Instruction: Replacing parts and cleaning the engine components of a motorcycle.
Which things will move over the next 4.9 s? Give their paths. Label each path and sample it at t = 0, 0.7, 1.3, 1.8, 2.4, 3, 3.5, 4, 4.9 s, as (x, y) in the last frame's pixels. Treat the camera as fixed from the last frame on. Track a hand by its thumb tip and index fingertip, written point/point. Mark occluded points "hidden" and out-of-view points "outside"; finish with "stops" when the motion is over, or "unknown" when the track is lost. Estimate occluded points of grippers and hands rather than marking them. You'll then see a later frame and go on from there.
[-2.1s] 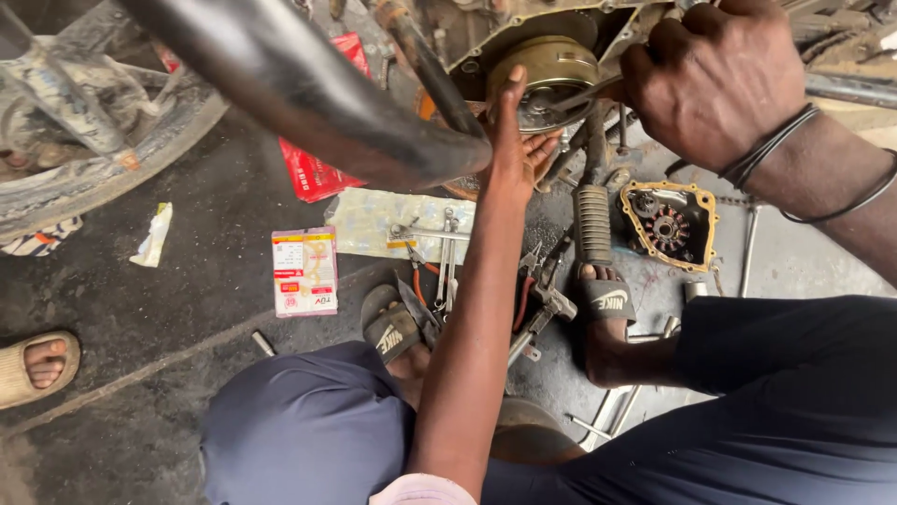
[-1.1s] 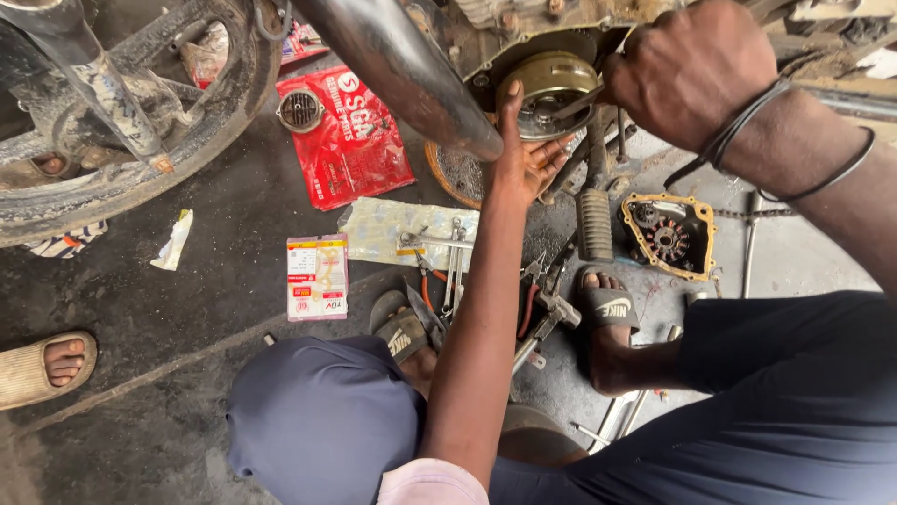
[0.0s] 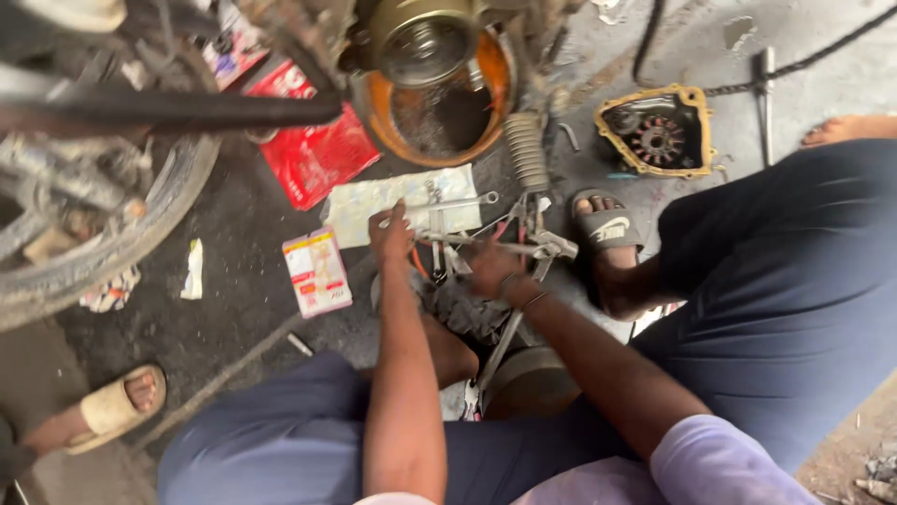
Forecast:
long steel ring spanner: (479, 243) (420, 275) stops
grey cloth rag: (469, 309) (406, 237) (358, 223) (341, 281) (277, 376) (305, 363) (299, 355) (384, 301) (404, 268)
left hand: (404, 201)/(393, 212) (378, 174)/(374, 195) (404, 204)/(349, 173) (347, 287)/(309, 255) (212, 371)/(225, 390) (247, 357)/(259, 378) (232, 363)/(247, 383) (338, 347)/(304, 321) (392, 333)/(338, 292)
right hand: (476, 283)/(473, 275) (416, 217)/(414, 221) (382, 220)/(373, 189) (354, 243)/(331, 243) (468, 282)/(463, 264) (447, 304)/(442, 294) (447, 292)/(456, 287) (410, 269)/(382, 277) (415, 231)/(396, 230)

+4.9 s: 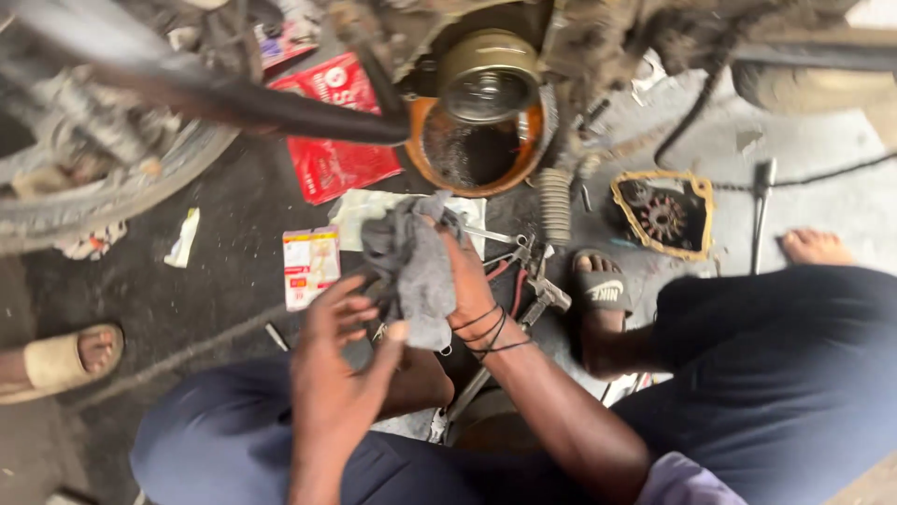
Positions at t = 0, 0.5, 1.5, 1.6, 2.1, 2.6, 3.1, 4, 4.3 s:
grey cloth rag: (416, 267) (335, 276) (328, 266) (311, 294) (333, 322) (315, 322) (362, 285) (417, 340) (439, 349)
left hand: (403, 328)/(356, 276) (241, 310)/(263, 259) (289, 308)/(280, 264) (242, 330)/(259, 268) (294, 326)/(303, 299) (378, 337)/(357, 332) (401, 335)/(280, 291) (379, 325)/(315, 283) (390, 327)/(320, 293)
right hand: (437, 233)/(417, 227) (371, 309)/(334, 249) (356, 293)/(329, 258) (345, 306)/(321, 265) (341, 327)/(332, 270) (344, 326)/(335, 286) (369, 276)/(371, 268) (416, 340)/(427, 326) (423, 360)/(422, 348)

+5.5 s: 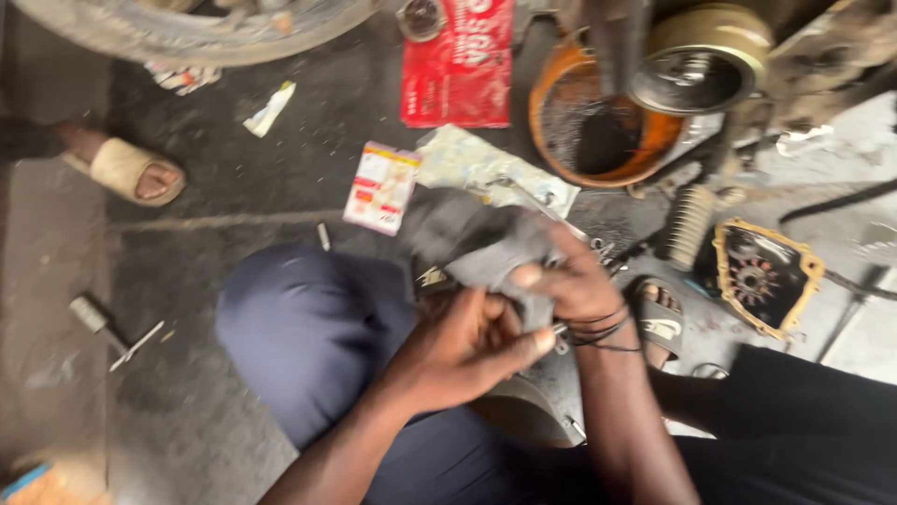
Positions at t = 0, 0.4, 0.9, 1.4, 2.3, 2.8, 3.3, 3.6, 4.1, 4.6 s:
grey cloth rag: (476, 245) (532, 255) (538, 297) (527, 301) (511, 307) (559, 299) stops
metal band flywheel holder tool: hidden hidden hidden hidden (547, 172) (547, 172) (584, 151) (638, 128) outside outside
left hand: (544, 338)/(516, 296) (546, 348)/(506, 312) (617, 247)/(570, 197) (717, 78)/(605, 68) (701, 147)/(620, 82) (567, 302)/(557, 171) (604, 311)/(595, 172) (590, 281)/(583, 156) (574, 209)/(536, 117) (650, 166)/(613, 163)
right hand: (527, 267)/(521, 217) (497, 286)/(488, 243) (475, 262)/(482, 245) (450, 297)/(465, 277) (472, 282)/(486, 272) (465, 246)/(467, 250) (475, 206)/(483, 203) (473, 213)/(484, 202) (614, 230)/(618, 204) (652, 238)/(656, 197)

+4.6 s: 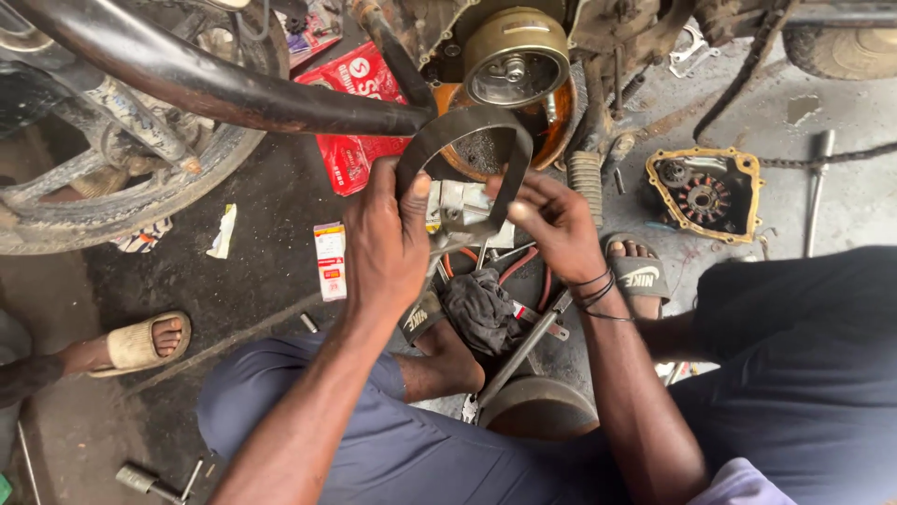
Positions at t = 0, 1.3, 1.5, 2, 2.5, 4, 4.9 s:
metal band flywheel holder tool: (465, 175) (474, 125) (458, 114) outside outside outside outside
left hand: (426, 170)/(414, 175) (453, 167)/(444, 166) (445, 157)/(440, 162) (424, 133)/(429, 121) (445, 98)/(442, 80) (500, 122)/(451, 81) (521, 137)/(444, 74)
right hand: (511, 212)/(505, 172) (546, 178)/(531, 145) (500, 220)/(505, 184) (455, 203)/(465, 224) (432, 206)/(437, 206) (456, 114)/(409, 88) (493, 149)/(457, 103)

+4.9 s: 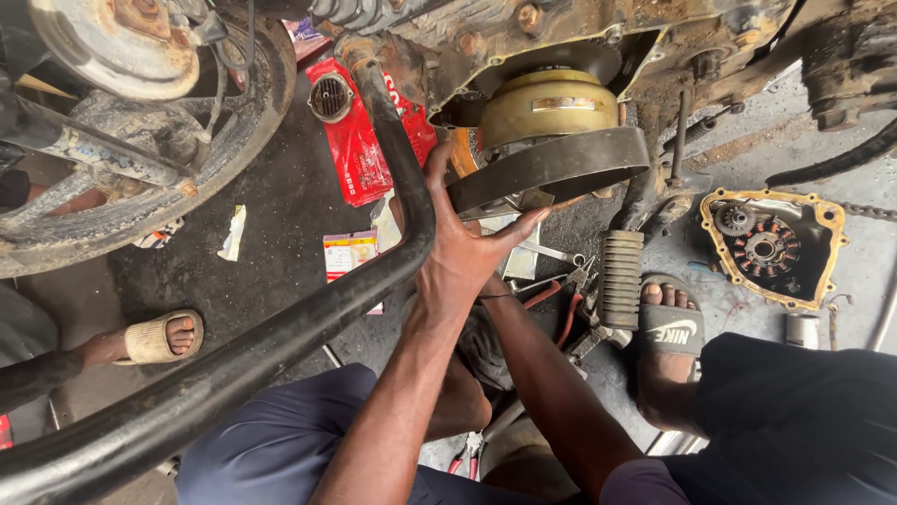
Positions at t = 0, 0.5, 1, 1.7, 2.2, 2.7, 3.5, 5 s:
metal band flywheel holder tool: (547, 175) (539, 165) (541, 166) (536, 175) (538, 175) (533, 173) (527, 165) (528, 164)
left hand: (543, 212)/(452, 142) (518, 192)/(477, 160) (497, 193)/(468, 141) (493, 214)/(461, 167) (490, 218)/(469, 170) (498, 210)/(472, 178) (488, 200)/(465, 173) (491, 190)/(469, 166)
right hand: (518, 200)/(474, 157) (467, 192)/(449, 181) (444, 222)/(442, 204) (437, 246)/(442, 213) (435, 243)/(438, 214) (435, 234)/(434, 211) (435, 219)/(443, 196) (438, 212)/(446, 185)

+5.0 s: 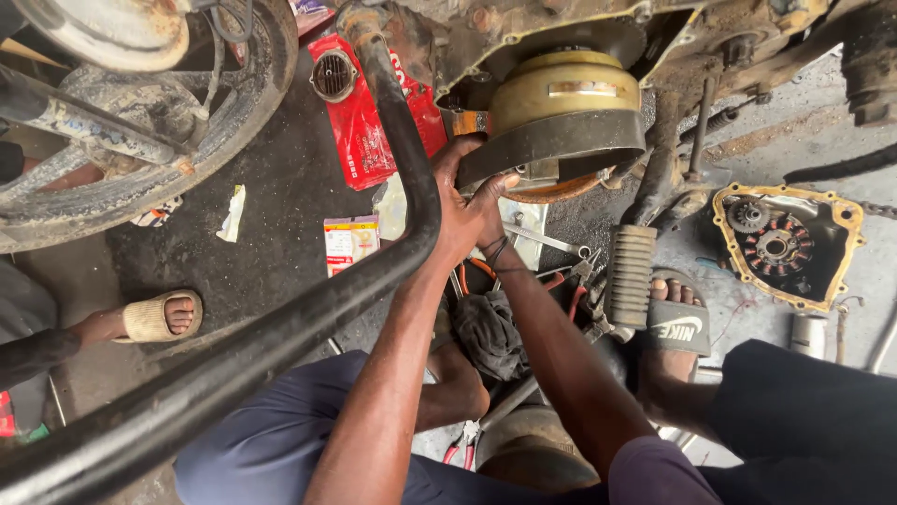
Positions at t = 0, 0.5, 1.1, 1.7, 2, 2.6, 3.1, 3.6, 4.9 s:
left hand: (514, 178)/(492, 151) (519, 175)/(496, 138) (531, 186)/(492, 131) (524, 181)/(500, 141) (525, 184)/(499, 143) (520, 181)/(495, 142) (514, 178)/(490, 137) (511, 185)/(487, 143) (502, 185)/(477, 142)
right hand: (451, 197)/(461, 168) (452, 200)/(460, 178) (459, 188)/(464, 169) (451, 197)/(455, 174) (466, 180)/(475, 165) (468, 180)/(472, 167) (463, 183)/(470, 175) (461, 187)/(468, 178) (444, 197)/(446, 184)

